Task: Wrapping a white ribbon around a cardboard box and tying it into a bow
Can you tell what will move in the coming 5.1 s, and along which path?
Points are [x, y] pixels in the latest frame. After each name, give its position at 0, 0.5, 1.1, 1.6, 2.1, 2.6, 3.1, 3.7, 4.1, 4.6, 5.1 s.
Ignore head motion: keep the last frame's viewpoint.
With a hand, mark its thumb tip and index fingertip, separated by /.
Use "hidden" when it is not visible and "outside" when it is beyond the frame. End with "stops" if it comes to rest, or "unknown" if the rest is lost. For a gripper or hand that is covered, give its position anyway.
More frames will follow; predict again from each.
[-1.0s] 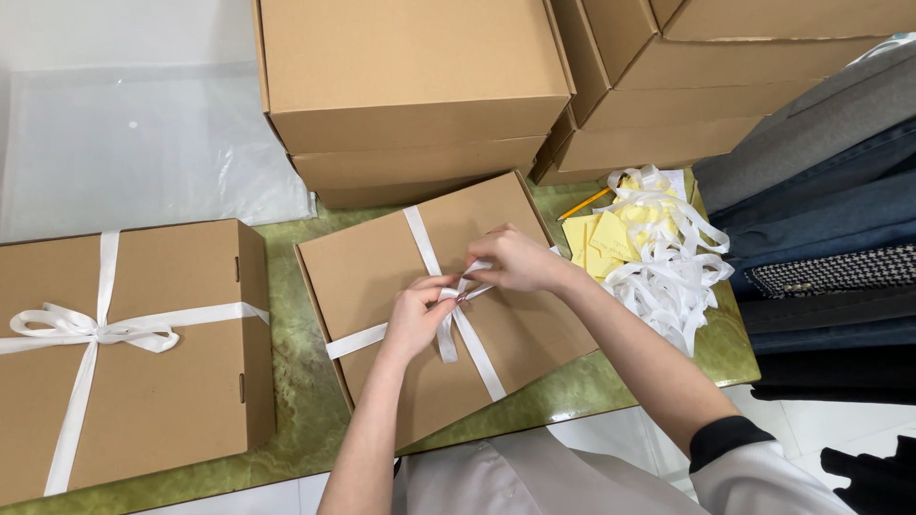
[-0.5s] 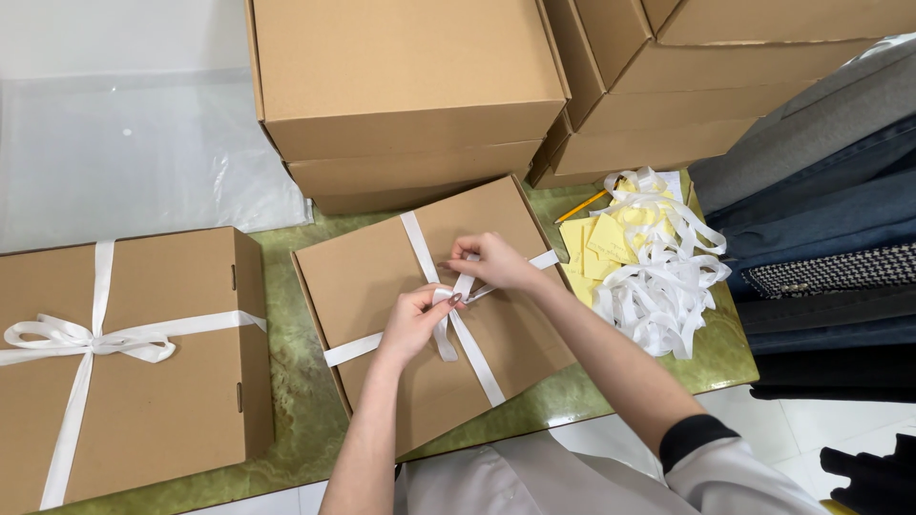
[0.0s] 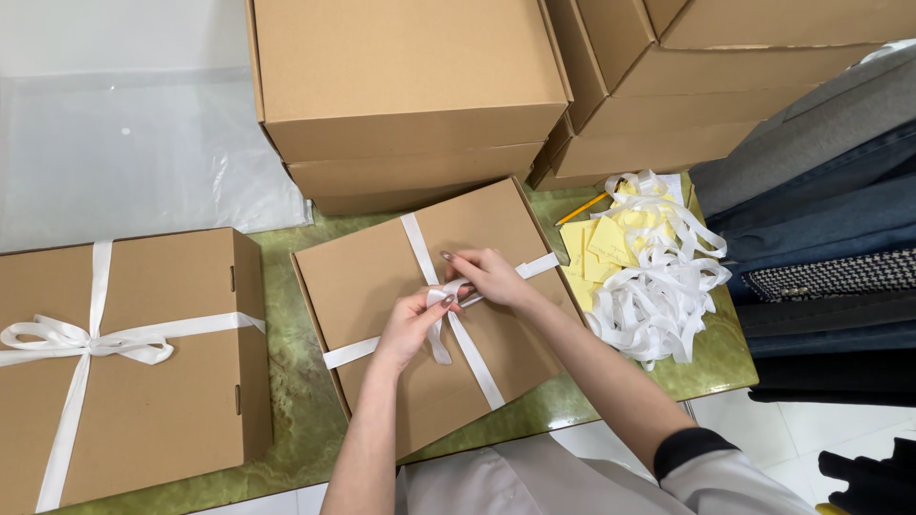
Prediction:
left hand: [456, 303]/[463, 309] [452, 301]/[460, 303] [436, 301]/[444, 316] [433, 309]/[438, 324] [447, 300]/[455, 301] [449, 288]/[458, 285] [438, 294]/[444, 291] [446, 301]/[440, 305] [446, 309]/[442, 306] [442, 299]/[446, 290] [455, 312]/[458, 309]
right hand: [449, 265]/[450, 284] [459, 296]/[462, 305] [467, 279]/[462, 286] [465, 278]/[467, 296] [452, 293]/[456, 311] [448, 302]/[462, 323] [453, 310]/[452, 291] [459, 288]/[453, 289] [459, 287]/[456, 291] [458, 293]/[455, 300] [455, 292]/[449, 296]

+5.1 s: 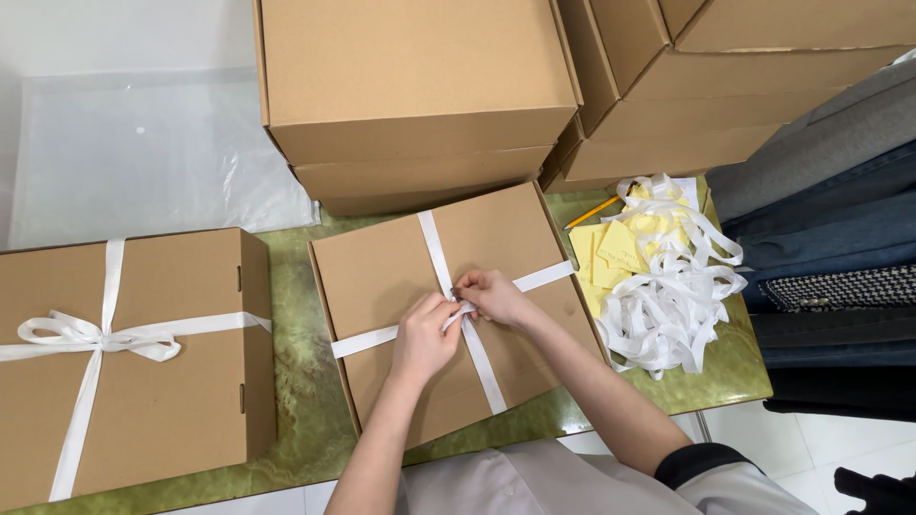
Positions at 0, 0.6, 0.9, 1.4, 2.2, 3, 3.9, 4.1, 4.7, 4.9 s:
left hand: [458, 313]/[461, 311] [456, 307]/[457, 308] [456, 305]/[458, 307] [457, 306]/[459, 311] [435, 296]/[436, 320] [424, 317]/[424, 320] [423, 315]/[419, 304] [413, 320]/[389, 290] [366, 405]/[333, 391] [375, 424]/[351, 397]
right hand: [460, 293]/[454, 296] [454, 282]/[450, 270] [487, 289]/[489, 289] [472, 322]/[466, 311] [483, 314]/[481, 314] [501, 309]/[498, 308] [502, 304]/[499, 302] [510, 299]/[510, 285] [573, 325]/[591, 305] [578, 340]/[571, 329]

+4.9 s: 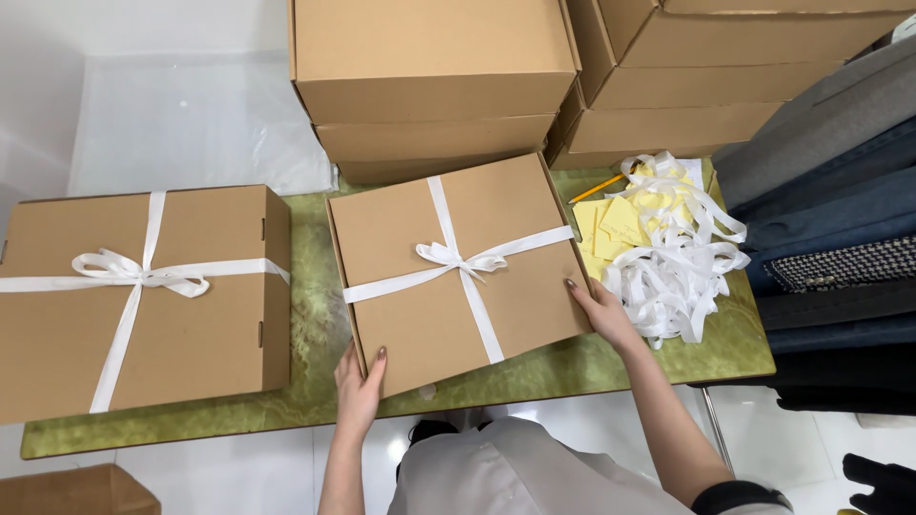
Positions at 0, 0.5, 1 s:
left hand: [379, 352]/[359, 334] [379, 371]/[358, 358] [364, 393]/[352, 361]
right hand: [570, 284]/[566, 280] [590, 301]/[583, 290] [618, 309]/[604, 290]

